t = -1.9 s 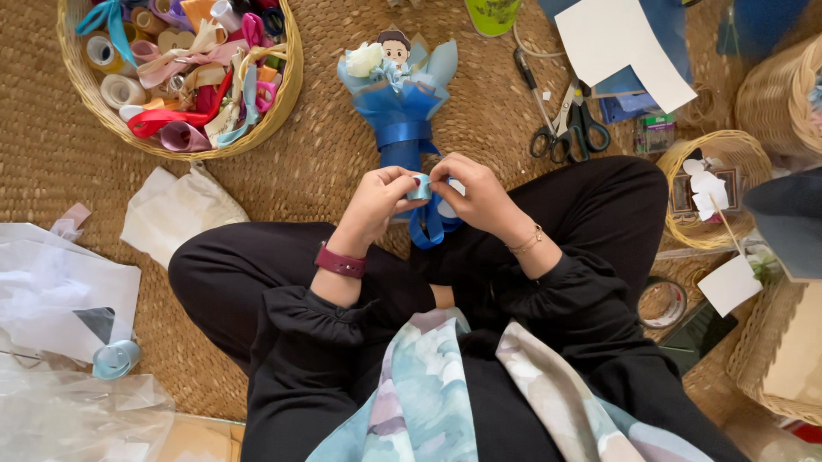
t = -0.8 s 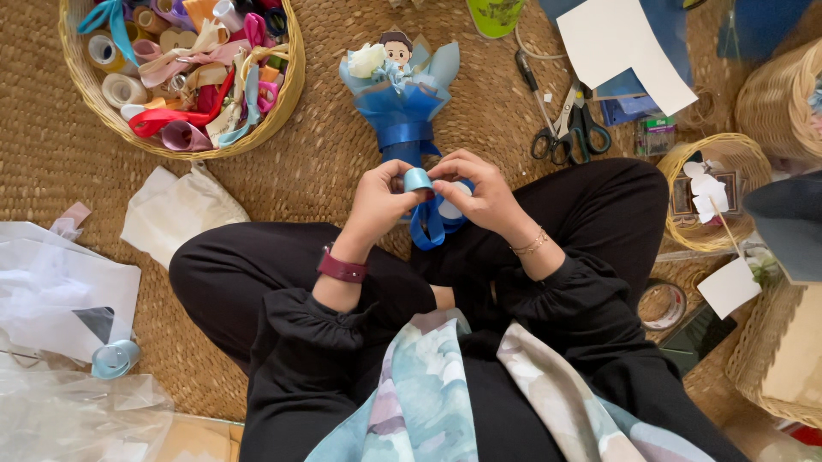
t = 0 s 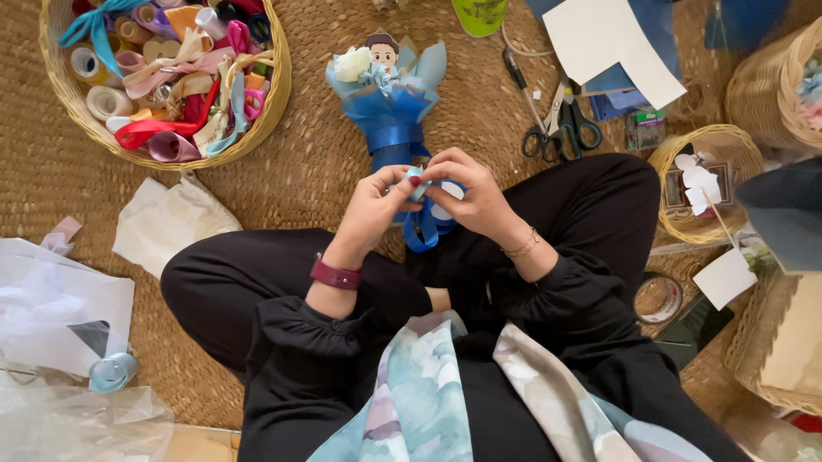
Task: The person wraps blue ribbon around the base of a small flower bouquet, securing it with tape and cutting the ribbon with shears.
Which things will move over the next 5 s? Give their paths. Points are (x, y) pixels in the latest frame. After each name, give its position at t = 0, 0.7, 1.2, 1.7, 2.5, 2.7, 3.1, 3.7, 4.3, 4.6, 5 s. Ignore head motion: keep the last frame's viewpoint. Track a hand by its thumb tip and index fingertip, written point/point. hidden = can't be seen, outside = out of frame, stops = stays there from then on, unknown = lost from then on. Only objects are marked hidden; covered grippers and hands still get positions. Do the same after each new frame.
right hand: (424, 193)/(423, 183) (438, 193)/(437, 179) (437, 189)/(434, 189) (437, 177)/(435, 177) (432, 179)/(430, 182) (431, 180)/(430, 185) (429, 183)/(428, 184) (424, 190)/(429, 182) (434, 191)/(438, 192) (434, 190)/(436, 192) (431, 198)/(434, 199)

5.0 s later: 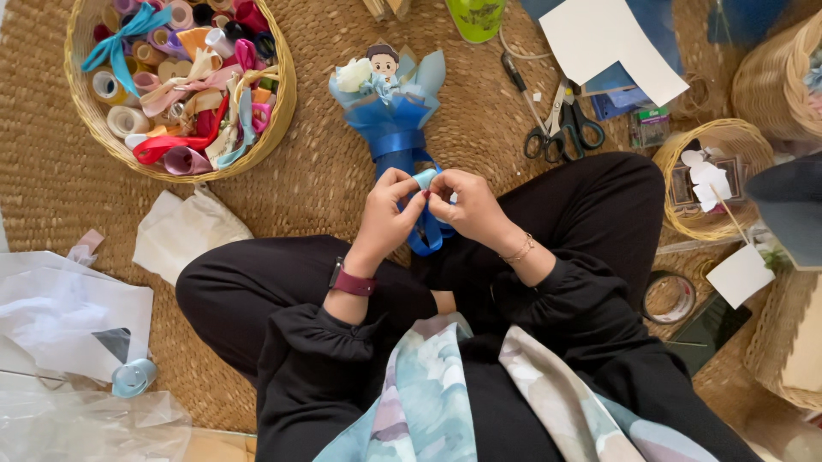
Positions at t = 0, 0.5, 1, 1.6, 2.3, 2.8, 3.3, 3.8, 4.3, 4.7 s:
light blue satin ribbon: (425, 180) (424, 184) (426, 179) (415, 185) (413, 188) (420, 185) (409, 185) (434, 180) (438, 172) (435, 166)
left hand: (426, 200)/(426, 197) (422, 198)/(420, 204) (422, 199)/(427, 190) (412, 197)/(406, 173) (404, 193)/(416, 169) (419, 191)/(429, 171) (411, 190)/(410, 162) (423, 189)/(412, 164) (441, 192)/(439, 198) (432, 187)/(429, 191)
right hand: (432, 203)/(435, 204) (433, 205)/(435, 206) (433, 204)/(434, 205) (428, 208)/(431, 212) (436, 199)/(429, 183) (426, 191)/(425, 194) (428, 204)/(425, 208) (453, 177)/(444, 167) (451, 171)/(453, 160) (449, 165)/(455, 147)

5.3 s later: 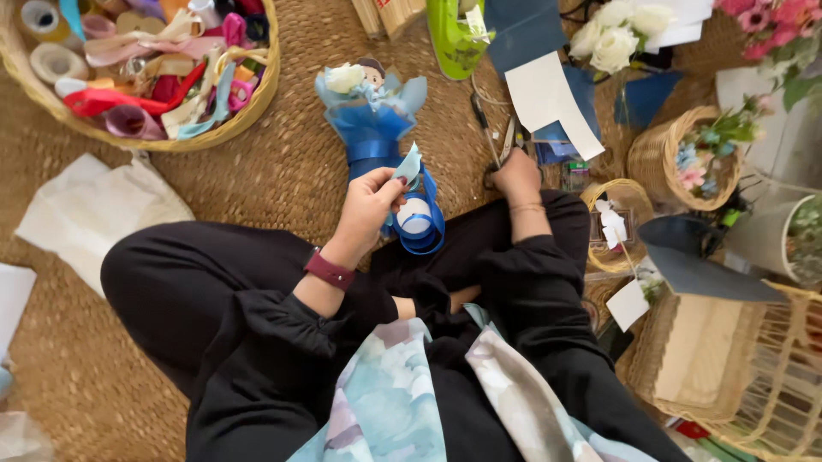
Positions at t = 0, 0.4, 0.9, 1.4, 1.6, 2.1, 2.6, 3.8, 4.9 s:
light blue satin ribbon: (408, 167) (392, 156) (411, 171) (416, 187) (415, 198) (407, 219) stops
gray-handled shears: (502, 151) (508, 148) (507, 206) (442, 239) (435, 237) (435, 244) stops
left hand: (405, 187)/(411, 185) (394, 176)/(400, 169) (406, 184)/(405, 159) (413, 195)/(406, 159) (416, 204)/(414, 158) (416, 220)/(421, 173) (420, 216)/(421, 179) (417, 226)/(417, 187) (421, 234)/(424, 197)
right hand: (501, 178)/(505, 169) (533, 176)/(534, 165) (503, 242)/(502, 212) (452, 278)/(442, 249) (450, 278)/(436, 251) (456, 291)/(437, 261) (460, 295)/(436, 262) (460, 300)/(435, 268) (450, 297)/(434, 269)

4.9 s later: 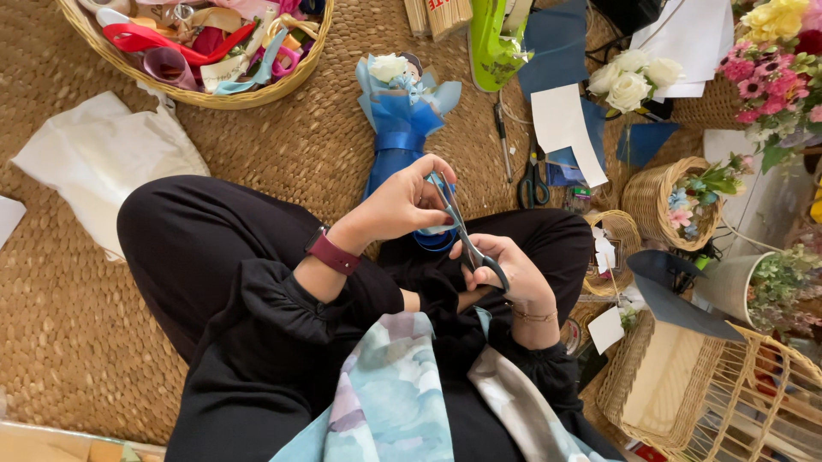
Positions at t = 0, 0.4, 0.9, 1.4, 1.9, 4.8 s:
light blue satin ribbon: (441, 205) (440, 204) (442, 203) (312, 150) (274, 179) (567, 232)
gray-handled shears: (465, 237) (464, 237) (470, 234) (540, 197) (496, 196) (506, 175)
left hand: (449, 227)/(458, 191) (451, 231)/(457, 188) (451, 230)/(454, 181) (237, 143)/(219, 107) (25, 209)/(12, 192) (390, 222)/(387, 231)
right hand: (475, 289)/(455, 263) (472, 288)/(454, 263) (483, 285)/(457, 255) (548, 226)/(520, 211) (491, 219)/(483, 209) unknown

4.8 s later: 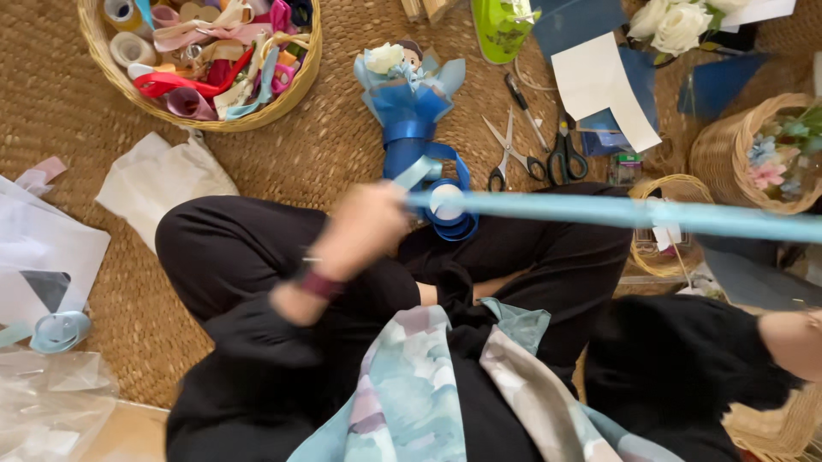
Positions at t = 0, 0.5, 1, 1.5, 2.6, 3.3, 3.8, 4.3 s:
light blue satin ribbon: (591, 212) (658, 174) (589, 196) (540, 165) (539, 163) (549, 150) (520, 162) (523, 167)
left hand: (397, 219)/(397, 228) (630, 230)/(725, 236) (446, 216)/(451, 206) (415, 206)/(432, 206) (413, 156)/(415, 154) (444, 173)/(444, 185) (415, 152)/(410, 107) (357, 104)/(365, 95)

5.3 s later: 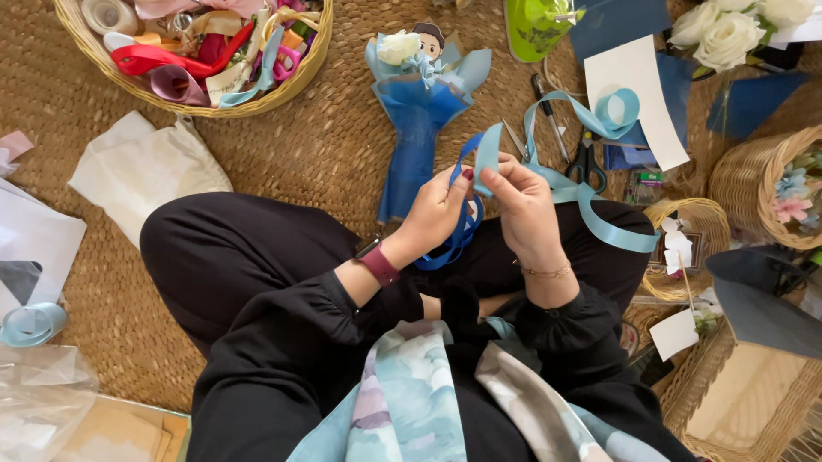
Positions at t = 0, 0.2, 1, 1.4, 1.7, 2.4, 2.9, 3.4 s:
light blue satin ribbon: (552, 180) (552, 179) (545, 175) (549, 173) (548, 173) (356, 108) (407, 197) (423, 135)
royal blue ribbon on white spool: (462, 218) (463, 215) (456, 211) (455, 211) (455, 213) (450, 218) (484, 228) (471, 206)
left hand: (469, 173)/(473, 197) (464, 178)/(472, 161) (450, 165)/(456, 165) (447, 167)/(460, 170) (453, 163)/(457, 171) (186, 57)/(199, 70) (350, 106)/(357, 117) (420, 132)/(421, 138)
right hand: (484, 179)/(483, 186) (482, 173)/(468, 181) (468, 185)/(463, 193) (465, 177)/(460, 187) (461, 181)/(458, 189) (553, 207)/(564, 217) (560, 193)/(565, 161) (428, 170)/(431, 175)

